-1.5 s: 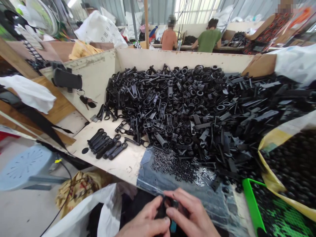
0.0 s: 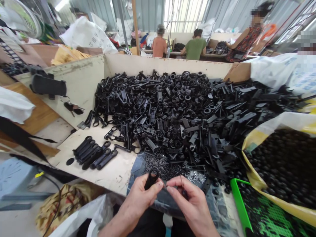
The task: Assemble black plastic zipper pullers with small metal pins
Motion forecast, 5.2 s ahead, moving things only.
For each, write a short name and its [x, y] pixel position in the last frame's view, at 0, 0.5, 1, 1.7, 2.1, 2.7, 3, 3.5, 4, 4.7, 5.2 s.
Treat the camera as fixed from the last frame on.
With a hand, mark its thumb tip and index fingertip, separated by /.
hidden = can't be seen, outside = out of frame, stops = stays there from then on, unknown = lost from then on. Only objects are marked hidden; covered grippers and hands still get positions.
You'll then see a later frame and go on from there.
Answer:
black plastic puller body with ring end: [151, 180] [152, 183] [154, 187] [159, 199] [159, 194] [158, 189] [156, 188] [155, 187] [155, 188] [152, 189] [150, 193]
thin metal pick tool: [182, 185] [180, 188] [182, 191] [177, 193] [175, 194] [166, 196] [169, 190] [162, 192] [163, 194] [163, 190] [167, 188]
left hand: [164, 179]/[160, 187] [166, 182]/[161, 189] [165, 185]/[153, 194] [164, 207]/[161, 185] [163, 210]/[164, 197] [163, 190]/[162, 198] [161, 185]/[161, 193] [159, 185]/[161, 191] [161, 184]/[161, 188] [157, 180]/[158, 185] [155, 184]/[156, 182]
right hand: [169, 185]/[167, 189] [168, 188]/[166, 194] [169, 190]/[166, 192] [169, 193]/[167, 192] [168, 191]/[166, 193] [166, 193]/[161, 195] [173, 197]/[163, 185] [172, 201]/[160, 193] [169, 205]/[162, 193] [167, 199]/[160, 190] [170, 192]/[161, 189]

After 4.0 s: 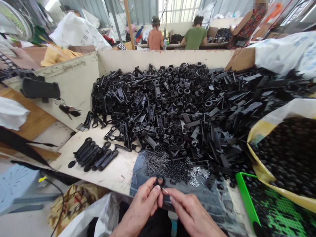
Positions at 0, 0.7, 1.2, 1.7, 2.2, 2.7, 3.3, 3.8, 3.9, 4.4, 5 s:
black plastic puller body with ring end: [157, 186] [155, 188] [153, 192] [148, 184] [143, 177] [145, 181] [143, 181] [143, 186] [141, 187] [134, 185] [140, 189]
thin metal pick tool: [166, 192] [166, 188] [170, 186] [174, 184] [172, 184] [160, 171] [162, 174] [159, 173] [158, 173] [155, 172] [160, 182]
left hand: [163, 183]/[164, 186] [159, 179]/[161, 183] [157, 182]/[159, 180] [147, 183]/[156, 169] [146, 176]/[147, 173] [149, 178]/[151, 184] [151, 179]/[151, 182] [152, 181]/[151, 191] [152, 185]/[150, 194] [144, 178]/[148, 184] [151, 185]/[152, 191]
right hand: [173, 203]/[165, 191] [171, 197]/[162, 188] [173, 190]/[164, 187] [175, 188]/[166, 186] [167, 186]/[164, 182] [162, 176]/[162, 179] [165, 177]/[162, 181] [156, 186]/[155, 190] [154, 189]/[154, 192] [156, 173]/[156, 177] [165, 184]/[163, 190]

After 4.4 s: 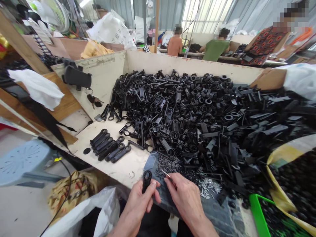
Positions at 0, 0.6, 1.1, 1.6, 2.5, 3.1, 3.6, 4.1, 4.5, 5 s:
black plastic puller body with ring end: [146, 182] [152, 188] [165, 190] [166, 191] [168, 192] [167, 193] [170, 189] [171, 191] stops
thin metal pick tool: [166, 174] [170, 185] hidden hidden hidden hidden hidden hidden hidden hidden
left hand: [158, 178]/[158, 185] [165, 186]/[162, 192] [178, 189]/[174, 200] [181, 193]/[174, 202] [184, 191]/[177, 204] [183, 191]/[176, 203] [187, 190]/[182, 201] [187, 192]/[176, 203] [184, 191]/[178, 202] [183, 192]/[175, 203]
right hand: [168, 175]/[166, 180] [175, 188]/[172, 194] [182, 192]/[176, 195] [182, 196]/[176, 200] [184, 197]/[179, 199] [183, 197]/[179, 199] [188, 198]/[183, 198] [187, 197]/[183, 199] [186, 197]/[182, 199] [190, 198]/[185, 200]

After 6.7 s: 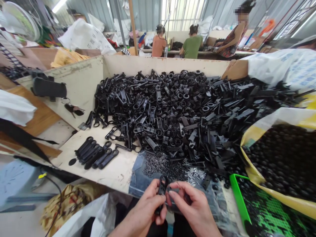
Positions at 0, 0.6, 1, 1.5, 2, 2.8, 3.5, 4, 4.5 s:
black plastic puller body with ring end: [161, 193] [163, 188] [163, 188] [160, 184] [159, 181] [158, 181] [159, 187] [143, 178] [151, 173]
thin metal pick tool: hidden [172, 181] [169, 182] [167, 189] [167, 186] [164, 185] [166, 188] [168, 164] [170, 146]
flat black plastic cover piece: hidden hidden hidden hidden hidden hidden hidden [175, 149] [166, 148]
left hand: [168, 198]/[167, 190] [169, 196]/[169, 187] [166, 196]/[171, 189] [166, 184]/[166, 187] [164, 178]/[163, 181] [165, 176]/[163, 182] [164, 187]/[164, 184] [151, 166]/[149, 168] [156, 167]/[155, 169]
right hand: [170, 190]/[169, 189] [168, 188]/[167, 191] [169, 187]/[166, 192] [170, 189]/[164, 187] [179, 193]/[166, 185] [183, 198]/[166, 183] [176, 195]/[169, 198] [184, 154]/[182, 148] [172, 149]/[173, 150]

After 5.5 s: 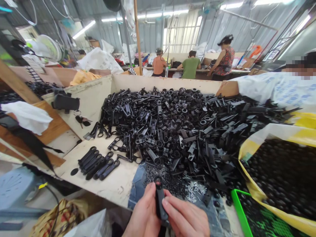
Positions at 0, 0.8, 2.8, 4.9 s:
black plastic puller body with ring end: [159, 196] [160, 194] [128, 187] hidden
flat black plastic cover piece: [161, 204] [160, 203] [126, 193] hidden
left hand: [157, 183]/[160, 185] [160, 190]/[161, 183] [125, 190]/[129, 198] [103, 155]/[102, 158]
right hand: [173, 212]/[164, 205] [166, 198]/[168, 203] [129, 183]/[133, 181] unknown

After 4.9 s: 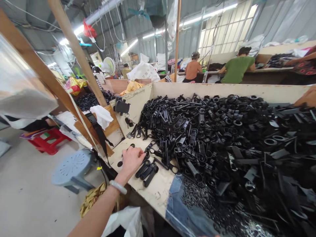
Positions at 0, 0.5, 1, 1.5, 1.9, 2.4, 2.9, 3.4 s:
black plastic puller body with ring end: [193, 170] [193, 170] [193, 170] [194, 177] [195, 184] [196, 195] [219, 215] [226, 225]
small round black plastic insert: hidden hidden hidden hidden hidden hidden [226, 204] [245, 228]
left hand: [142, 153]/[141, 157] [139, 155]/[140, 154] [148, 168]/[149, 165] [187, 173]/[201, 174] [203, 170]/[211, 174] [200, 181]/[200, 181] [222, 194]/[225, 199] outside/[228, 219]

